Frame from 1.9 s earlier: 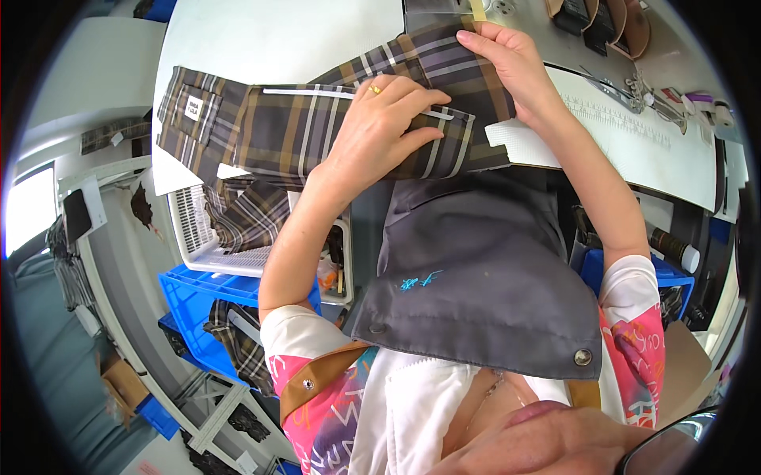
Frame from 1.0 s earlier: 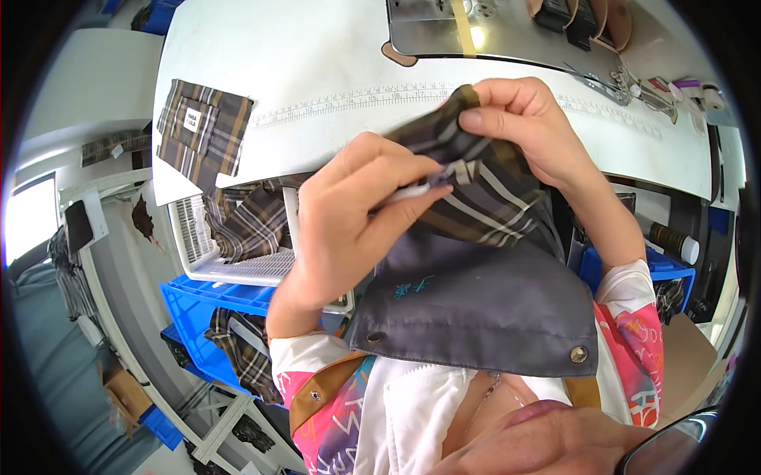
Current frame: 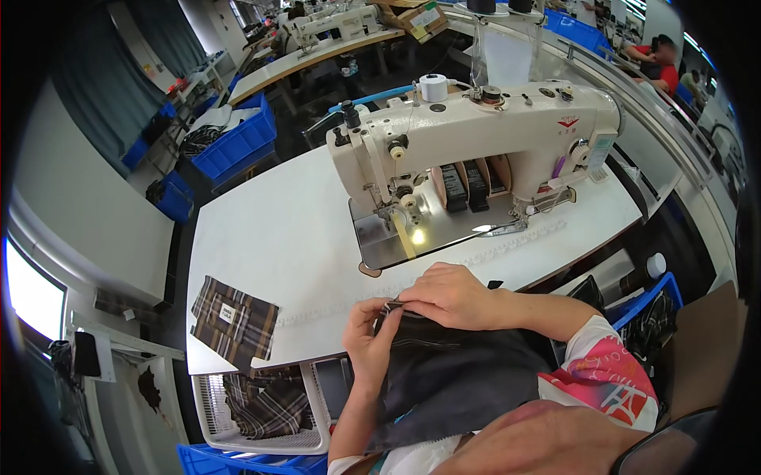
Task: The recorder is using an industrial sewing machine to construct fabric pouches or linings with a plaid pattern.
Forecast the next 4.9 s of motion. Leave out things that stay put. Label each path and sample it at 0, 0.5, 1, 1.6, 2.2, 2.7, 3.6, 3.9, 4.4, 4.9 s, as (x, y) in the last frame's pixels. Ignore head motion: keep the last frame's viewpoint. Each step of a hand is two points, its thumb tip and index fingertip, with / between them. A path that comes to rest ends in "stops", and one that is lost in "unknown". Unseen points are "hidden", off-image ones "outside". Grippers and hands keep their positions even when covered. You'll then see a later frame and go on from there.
plaid fabric pouch with white zipper: (410, 325) (426, 315) (434, 313) (430, 313) (434, 313) (433, 312) (437, 313) stops
left hand: (396, 310)/(388, 300) (396, 283)/(415, 281) (414, 298)/(420, 285) (417, 294)/(412, 284) (414, 295)/(411, 283) (414, 293)/(415, 282) (424, 294)/(421, 286) (418, 296)/(421, 294) (422, 298)/(419, 293) (415, 296)/(414, 290)
right hand: (409, 308)/(405, 298) (429, 282)/(423, 276) (438, 283)/(421, 275) (431, 285)/(420, 276) (434, 284)/(423, 273) (428, 285)/(425, 280) (428, 282)/(429, 279) (427, 286)/(426, 288) (434, 288)/(433, 281) (436, 290)/(437, 287)

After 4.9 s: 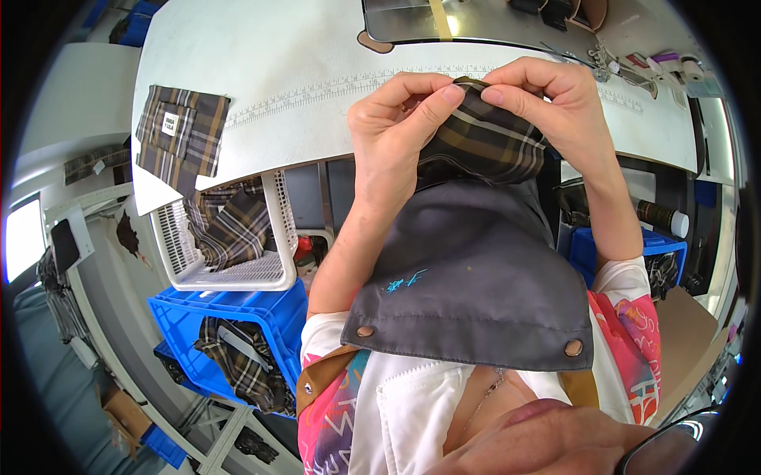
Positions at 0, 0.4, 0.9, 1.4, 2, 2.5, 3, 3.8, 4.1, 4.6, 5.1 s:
plaid fabric pouch with white zipper: (485, 138) (483, 137) (474, 121) (476, 129) (478, 130) (473, 125) (235, 119) (341, 71) (342, 69) (345, 61) (346, 59)
left hand: (454, 91)/(451, 82) (446, 87)/(446, 80) (432, 82)/(429, 68) (435, 86)/(432, 75) (443, 96)/(437, 85) (414, 89)/(417, 82) (341, 32)/(338, 29) (410, 11)/(402, 11) (408, 10)/(400, 10) outside outside
right hand: (489, 93)/(487, 90) (488, 93)/(491, 92) (506, 86)/(511, 71) (484, 92)/(486, 85) (483, 91)/(483, 84) (462, 85)/(464, 71) (365, 71)/(355, 57) (440, 32)/(439, 27) (437, 28)/(442, 31) (438, 19)/(440, 19) (446, 21)/(434, 10)

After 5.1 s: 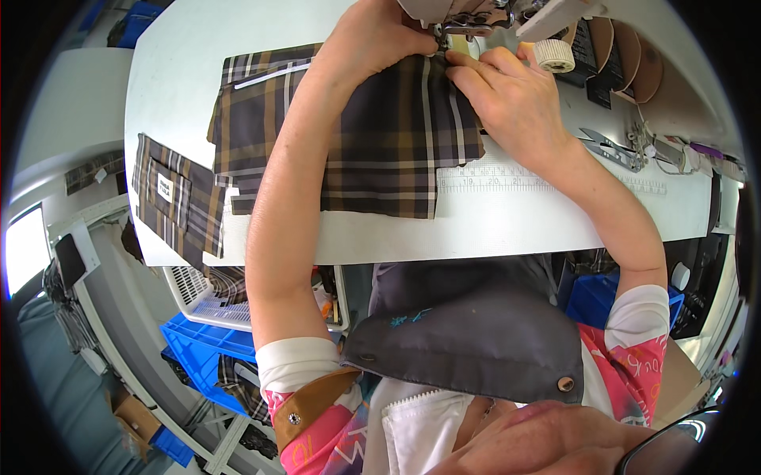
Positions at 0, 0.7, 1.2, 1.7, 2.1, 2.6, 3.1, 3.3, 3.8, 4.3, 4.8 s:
plaid fabric pouch with white zipper: (354, 133) (351, 137) (352, 135) (353, 130) (354, 131) (352, 128) (353, 126) (356, 131) (352, 130) (344, 128) (328, 128)
left hand: (435, 43)/(431, 9) (435, 38)/outside (430, 41)/(423, 1) (430, 42)/(428, 7) (432, 44)/(422, 24) (428, 46)/(419, 29) (428, 47)/(413, 29) (426, 54)/(411, 38) (429, 50)/(413, 26) (405, 55)/(400, 33) (415, 86)/(430, 69)
right hand: (474, 85)/(462, 71) (469, 82)/(467, 79) (470, 81)/(466, 76) (476, 83)/(461, 69) (477, 87)/(460, 70) (477, 90)/(459, 71) (471, 82)/(463, 72) (472, 84)/(463, 72) (472, 89)/(462, 77) (472, 91)/(462, 76) (469, 107)/(470, 104)

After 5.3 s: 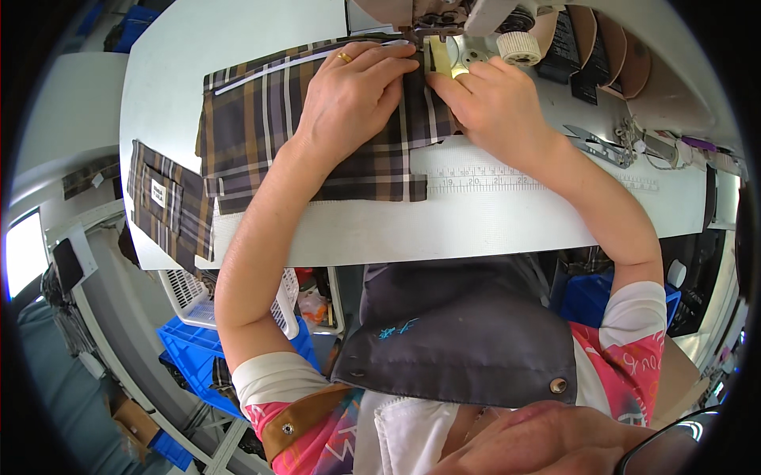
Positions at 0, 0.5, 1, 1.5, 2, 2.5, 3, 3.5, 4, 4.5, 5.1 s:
black care label with white text: hidden (585, 72) (550, 84) (511, 141) (502, 159) hidden hidden hidden hidden hidden hidden
black label with barcode: hidden hidden hidden (583, 69) (489, 130) (471, 136) (460, 141) (459, 142) (458, 141) (453, 142) (347, 230)
left hand: (394, 73)/(411, 60) (376, 64)/(406, 50) (513, 110)/(526, 112) (515, 111)/(530, 110) (483, 104)/(507, 91) (449, 133)/(458, 126) (432, 141)/(430, 126) (432, 144)/(431, 125) (432, 144)/(432, 126) (433, 129)/(432, 114) (342, 221)/(341, 215)
right hand: (454, 100)/(438, 82) (577, 71)/(577, 59) (559, 114)/(561, 100) (595, 63)/(594, 50) (533, 170)/(529, 153) (512, 146)/(505, 136) (509, 144)/(506, 144) (508, 145)/(505, 147) unknown

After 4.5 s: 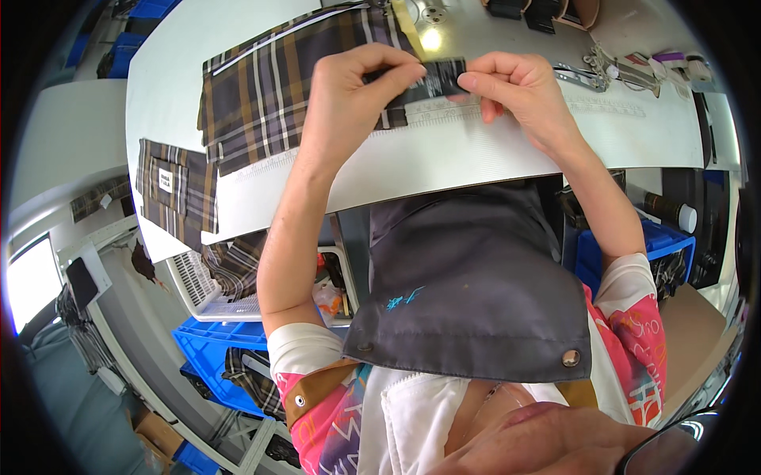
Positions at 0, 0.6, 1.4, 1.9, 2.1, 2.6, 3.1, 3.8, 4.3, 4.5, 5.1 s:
plaid fabric pouch with white zipper: (297, 83) (303, 89) (313, 85) (318, 86) (319, 84) (319, 84) (318, 89) (313, 86) (300, 77) (318, 87) (296, 83)
black label with barcode: (426, 81) (340, 175) (374, 62) (369, 44) (370, 44) (369, 45) (366, 44) (356, 46) (359, 42) (361, 41) hidden
left hand: (404, 70)/(403, 60) (334, 167)/(333, 160) (363, 48)/(364, 49) (361, 33)/(358, 34) (361, 35)/(357, 35) (357, 34)/(356, 34) (361, 33)/(361, 34) (305, 14)/outside (347, 59)/(356, 38) (342, 15)/(344, 3) (375, 71)/(379, 61)
right hand: (465, 80)/(464, 85) (399, 92)/(396, 82) (415, 186)/(379, 119) (410, 185)/(377, 121) (411, 162)/(385, 115) (445, 34)/(423, 18) (429, 67)/(407, 38) (423, 69)/(403, 40) (418, 67)/(403, 38) (419, 67)/(399, 41) (418, 68)/(407, 39)

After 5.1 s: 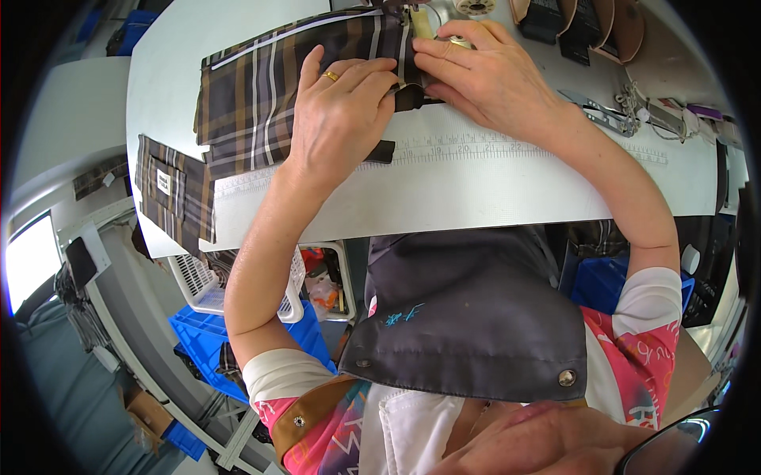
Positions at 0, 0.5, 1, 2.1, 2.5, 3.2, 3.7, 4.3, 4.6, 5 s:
left hand: (384, 90)/(388, 78) (387, 89)/(387, 79) (385, 88)/(390, 77) (362, 136)/(358, 102) (356, 151)/(368, 143) (368, 159)/(373, 152) (378, 121)/(404, 94) (395, 114)/(408, 101) (395, 112)/(408, 96) (390, 112)/(411, 94)
right hand: (431, 87)/(422, 55) (449, 66)/(432, 40) (451, 65)/(417, 45) (449, 86)/(425, 67) (445, 87)/(423, 66) (444, 93)/(425, 67) (446, 93)/(423, 69) (446, 95)/(423, 70) (454, 94)/(425, 79) (458, 91)/(432, 79)

